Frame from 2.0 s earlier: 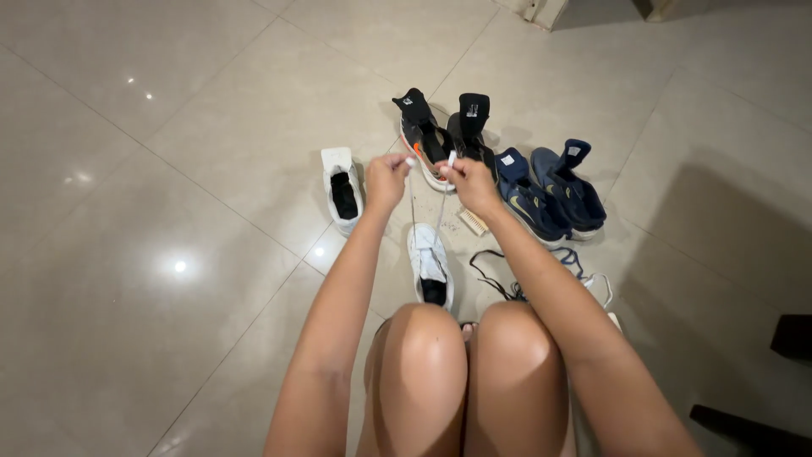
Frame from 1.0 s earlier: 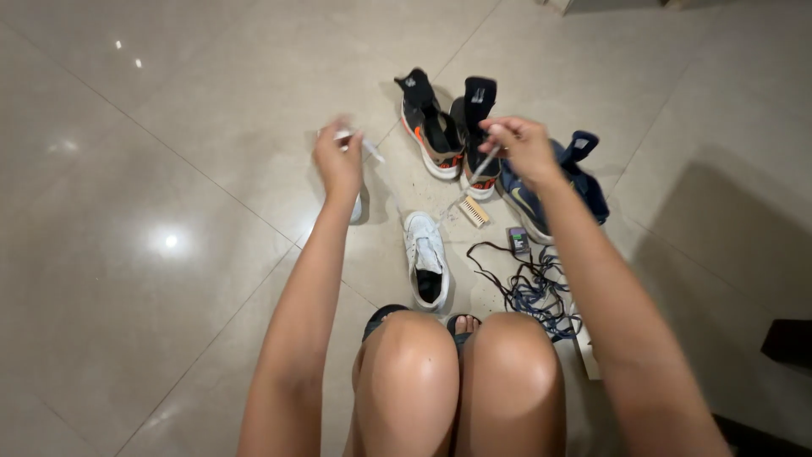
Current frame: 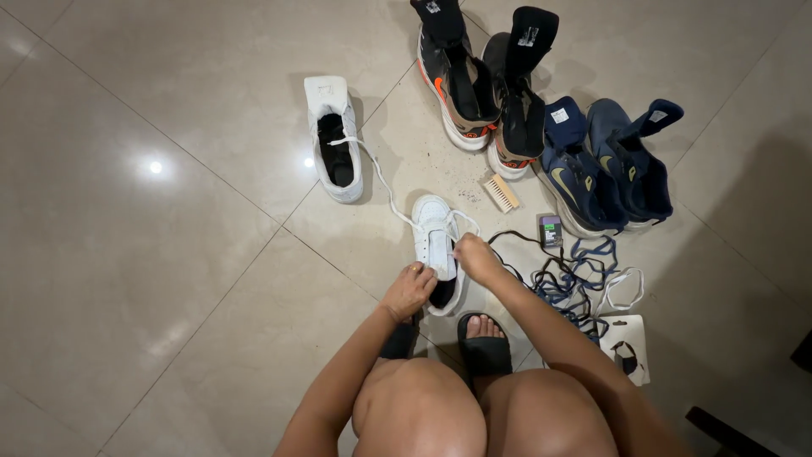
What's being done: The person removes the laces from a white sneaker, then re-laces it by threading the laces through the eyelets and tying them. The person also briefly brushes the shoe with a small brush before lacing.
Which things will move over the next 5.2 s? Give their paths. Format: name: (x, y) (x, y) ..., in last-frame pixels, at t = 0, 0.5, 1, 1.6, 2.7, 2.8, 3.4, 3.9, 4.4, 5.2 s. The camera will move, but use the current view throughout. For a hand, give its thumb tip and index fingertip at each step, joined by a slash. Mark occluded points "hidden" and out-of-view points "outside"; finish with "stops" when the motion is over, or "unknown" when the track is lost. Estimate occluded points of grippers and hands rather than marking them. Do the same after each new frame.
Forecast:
white shoelace: (415, 226) (411, 225) (412, 228) (417, 228) (418, 243) (419, 244) (424, 244) (416, 222) (412, 209) (445, 218)
left hand: (427, 288)/(432, 276) (429, 254)/(413, 240) (421, 250)/(417, 240) (420, 248)/(419, 237) (299, 267)/(284, 257) (345, 250)/(342, 233) (412, 258)/(411, 260) (425, 221)/(420, 225) (369, 148)/(377, 145) (346, 139)/(369, 133)
right hand: (454, 253)/(456, 253) (438, 243)/(440, 242) (434, 241)/(435, 241) (430, 242)/(429, 241) (453, 247)/(466, 207) (454, 252)/(469, 216) (461, 250)/(470, 225) (452, 252)/(456, 226) (449, 251)/(454, 227) (451, 252)/(455, 235)

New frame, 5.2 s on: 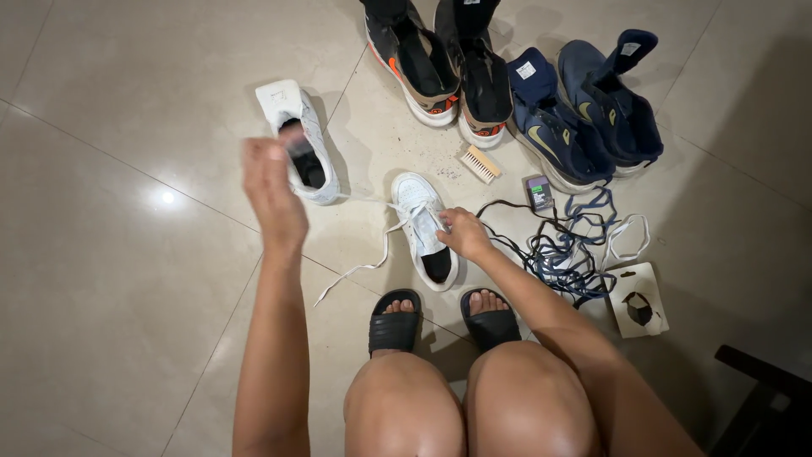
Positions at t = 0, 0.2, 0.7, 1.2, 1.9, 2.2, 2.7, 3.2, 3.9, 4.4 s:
white sneaker: (425, 231) (428, 233) (427, 237) (428, 240) (423, 240) (424, 240) (423, 241) (421, 240) (418, 240) (408, 240)
white shoelace: (397, 212) (399, 214) (410, 219) (399, 222) (407, 227) (406, 225) (404, 226) (405, 226) (404, 227) (426, 218)
left hand: (280, 152)/(302, 141) (359, 191)/(366, 187) (416, 218)/(408, 215) (414, 228)/(413, 228) (419, 230)/(418, 229) (413, 231)/(413, 228) (416, 228)/(419, 226) (416, 227)/(419, 224) (414, 256)/(388, 223) (398, 261)/(371, 228)
right hand: (439, 235)/(441, 217) (436, 230)/(441, 216) (439, 227)/(440, 215) (439, 227)/(437, 217) (424, 229)/(425, 224) (434, 230)/(435, 218) (435, 228)/(432, 220) (432, 231)/(429, 221) (438, 214)/(439, 215) (580, 224)/(578, 222)

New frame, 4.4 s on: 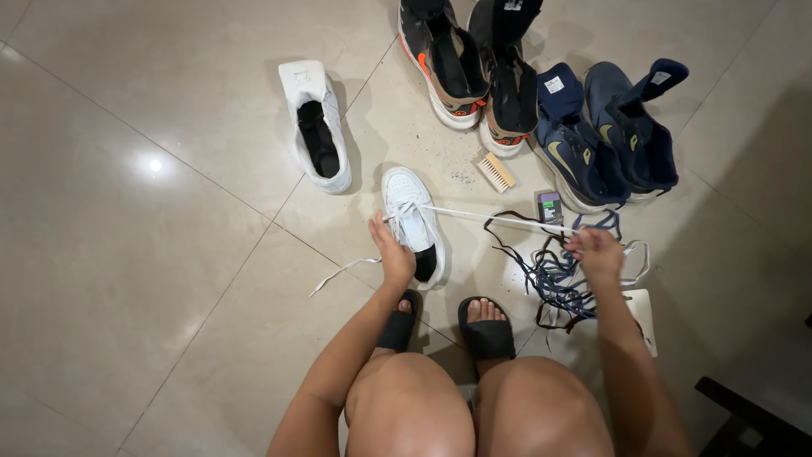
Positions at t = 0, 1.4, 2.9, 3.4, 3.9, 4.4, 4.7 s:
white sneaker: (414, 228) (421, 229) (427, 224) (429, 225) (430, 230) (427, 238) (428, 236)
white shoelace: (431, 209) (411, 210) (414, 207) (417, 208) (420, 214) (410, 220) (409, 220)
left hand: (400, 249)/(378, 212) (405, 247)/(396, 211) (412, 227)/(410, 219) (422, 253)/(421, 240) (424, 266)/(426, 252) (419, 242)/(408, 232) (410, 234)/(409, 228)
right hand: (582, 232)/(580, 230) (433, 207)/(435, 213) (529, 200)/(520, 216) (432, 256)/(455, 239) (447, 247)/(453, 248) (449, 219)/(444, 226) (427, 229)/(429, 227)

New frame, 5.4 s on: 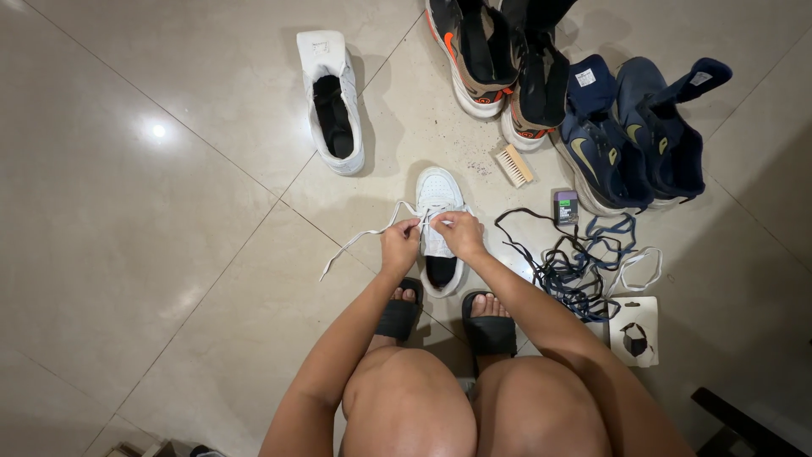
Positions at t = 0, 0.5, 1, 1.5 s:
white shoelace: (420, 216) (419, 218) (412, 225) (396, 223)
left hand: (416, 227)/(416, 221) (423, 224)/(421, 225) (387, 222)/(389, 225) (368, 240)/(375, 221)

